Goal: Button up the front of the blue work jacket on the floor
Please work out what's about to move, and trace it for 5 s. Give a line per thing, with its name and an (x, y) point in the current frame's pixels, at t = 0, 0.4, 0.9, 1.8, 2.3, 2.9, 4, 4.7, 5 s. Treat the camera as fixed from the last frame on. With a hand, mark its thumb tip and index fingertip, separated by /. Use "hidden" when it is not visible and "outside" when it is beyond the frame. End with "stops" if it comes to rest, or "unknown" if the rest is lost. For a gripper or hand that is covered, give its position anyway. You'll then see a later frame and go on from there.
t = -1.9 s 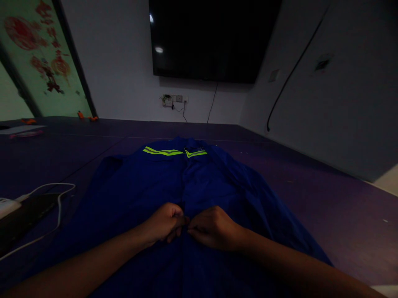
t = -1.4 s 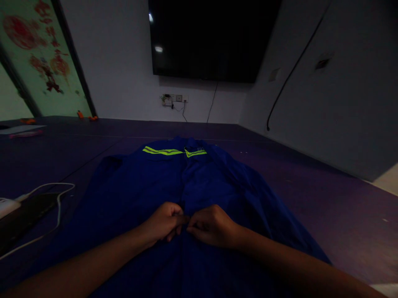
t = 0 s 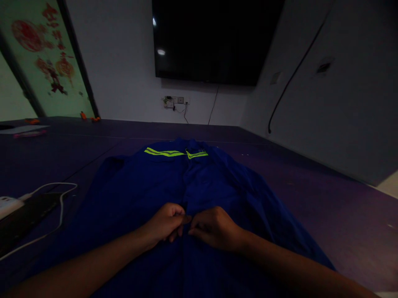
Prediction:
left hand: (195, 215)/(185, 226) (194, 215)/(186, 226) (197, 221)/(187, 226) (199, 288)/(178, 283) (192, 258)/(184, 264) (192, 253)/(184, 262) (199, 252)/(189, 262) (178, 186)/(179, 187) (183, 163)/(183, 163)
right hand: (192, 235)/(193, 233) (190, 236)/(196, 230) (192, 228)/(196, 227) (194, 226)/(199, 228) (194, 272)/(202, 260) (193, 284)/(200, 272) (191, 272)/(205, 260) (194, 178)/(189, 176) (184, 160)/(186, 158)

